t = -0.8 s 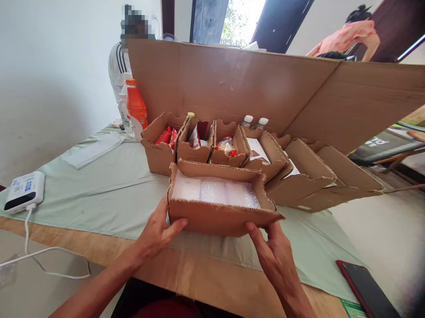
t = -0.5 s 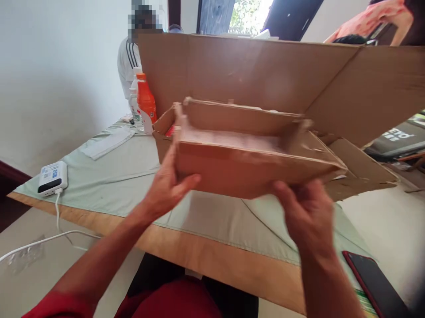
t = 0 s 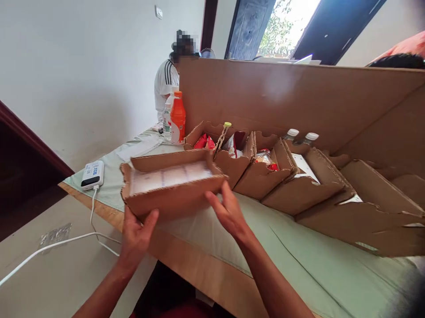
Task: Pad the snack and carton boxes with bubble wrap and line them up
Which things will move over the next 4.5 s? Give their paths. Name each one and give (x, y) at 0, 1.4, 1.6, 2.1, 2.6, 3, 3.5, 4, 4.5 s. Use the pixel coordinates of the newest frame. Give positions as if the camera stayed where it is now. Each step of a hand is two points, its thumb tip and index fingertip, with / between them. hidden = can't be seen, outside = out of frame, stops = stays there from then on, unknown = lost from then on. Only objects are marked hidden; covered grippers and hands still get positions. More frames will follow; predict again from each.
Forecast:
cardboard box with bubble wrap: (173, 184) (173, 146) stops
left hand: (156, 207)/(138, 190) (185, 170)/(171, 161) (175, 185)/(165, 177) (177, 193)/(174, 183) (184, 202)/(184, 198) (183, 201)/(182, 196) (228, 251)/(231, 233) (234, 291)/(251, 272) (231, 290)/(248, 272)
right hand: (207, 190)/(207, 174) (178, 184)/(173, 177) (178, 188)/(173, 182) (172, 230)/(171, 221) (187, 256)/(189, 243) (186, 255)/(188, 243) (293, 303)/(287, 280) outside/(302, 304) outside

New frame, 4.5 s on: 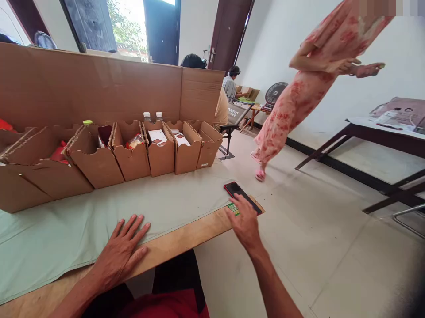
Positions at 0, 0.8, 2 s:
black phone in red case: (242, 197) (237, 192) (228, 193)
left hand: (145, 248)/(150, 225) (145, 245)/(150, 225) (165, 219)/(168, 213)
right hand: (225, 209)/(224, 200) (233, 197)/(238, 189) (215, 147)/(211, 143)

